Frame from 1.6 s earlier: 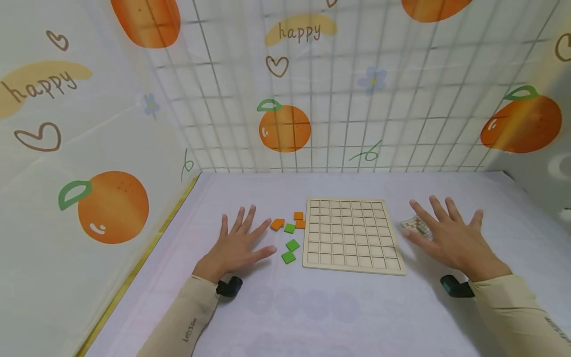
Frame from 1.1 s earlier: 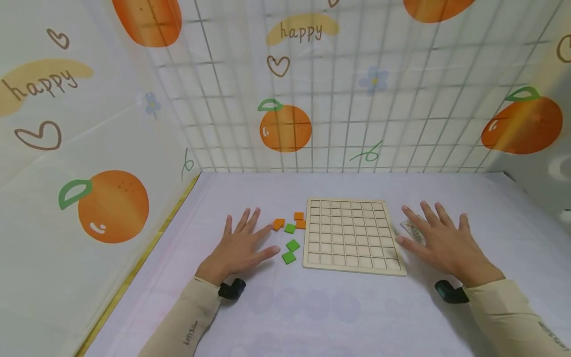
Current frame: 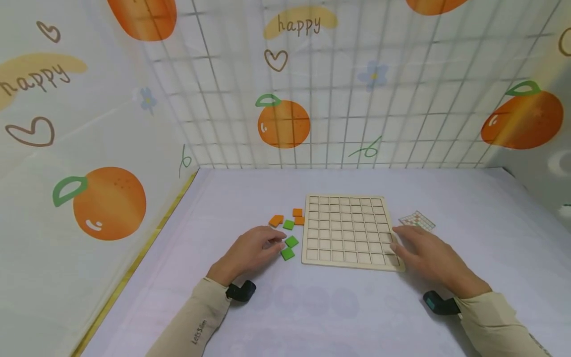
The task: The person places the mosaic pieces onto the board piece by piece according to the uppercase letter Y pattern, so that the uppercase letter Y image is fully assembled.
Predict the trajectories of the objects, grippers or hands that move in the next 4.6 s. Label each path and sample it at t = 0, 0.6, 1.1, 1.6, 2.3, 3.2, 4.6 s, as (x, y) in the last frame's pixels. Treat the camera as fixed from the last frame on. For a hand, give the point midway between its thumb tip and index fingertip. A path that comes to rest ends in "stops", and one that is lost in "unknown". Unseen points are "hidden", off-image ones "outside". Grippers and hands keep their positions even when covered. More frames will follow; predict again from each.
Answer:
green square mosaic tile: (287, 254) (287, 254) (289, 253) (288, 252) (287, 250) (281, 243) (293, 221)
left hand: (283, 242) (286, 250) (287, 255) (286, 253) (286, 250) (281, 241) (292, 220)
right hand: (390, 236) (386, 242) (383, 254) stops

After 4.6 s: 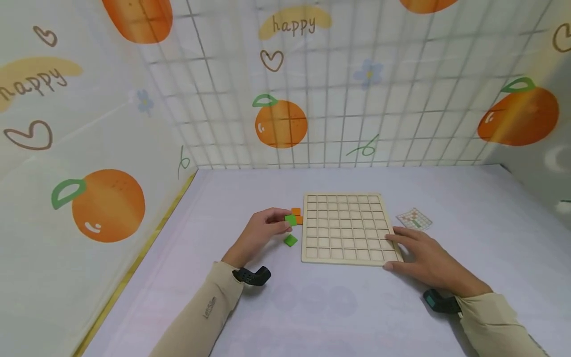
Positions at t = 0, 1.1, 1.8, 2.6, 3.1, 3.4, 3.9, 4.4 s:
green square mosaic tile: (291, 220) (309, 221) (315, 219) (322, 218) (330, 218) (335, 222) (342, 230) (346, 235)
left hand: (289, 219) (306, 217) (313, 216) (319, 217) (328, 218) (333, 222) (339, 228) (342, 232)

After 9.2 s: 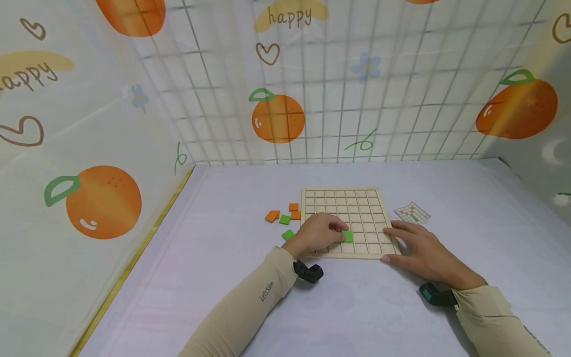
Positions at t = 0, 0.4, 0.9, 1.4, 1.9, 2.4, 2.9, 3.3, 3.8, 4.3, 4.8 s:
left hand: (344, 234) (344, 234) (344, 234) (344, 234) (342, 229) (322, 217) (293, 215) (286, 225) (289, 235) (288, 234) (287, 230)

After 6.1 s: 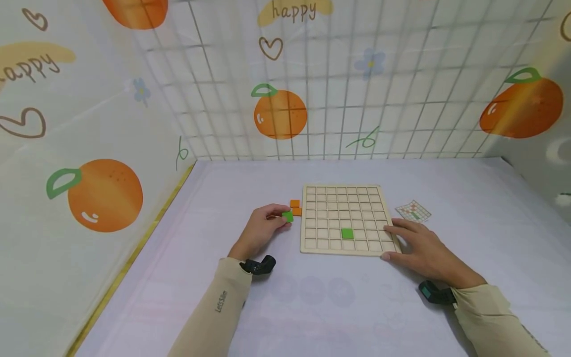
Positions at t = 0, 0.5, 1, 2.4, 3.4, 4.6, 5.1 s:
green square mosaic tile: (287, 216) (291, 216) (296, 217) (319, 215) (335, 216) (345, 220) (346, 222)
left hand: (287, 215) (290, 215) (297, 218) (319, 216) (334, 216) (342, 218) (343, 218)

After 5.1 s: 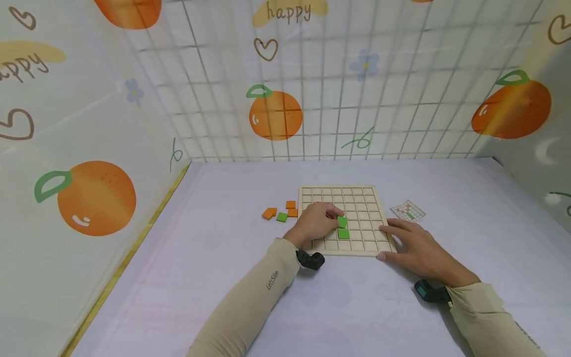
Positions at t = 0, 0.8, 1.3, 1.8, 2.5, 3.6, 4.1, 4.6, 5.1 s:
left hand: (339, 219) (341, 220) (341, 220) (340, 220) (338, 217) (279, 202) (280, 212) (284, 217) (283, 217)

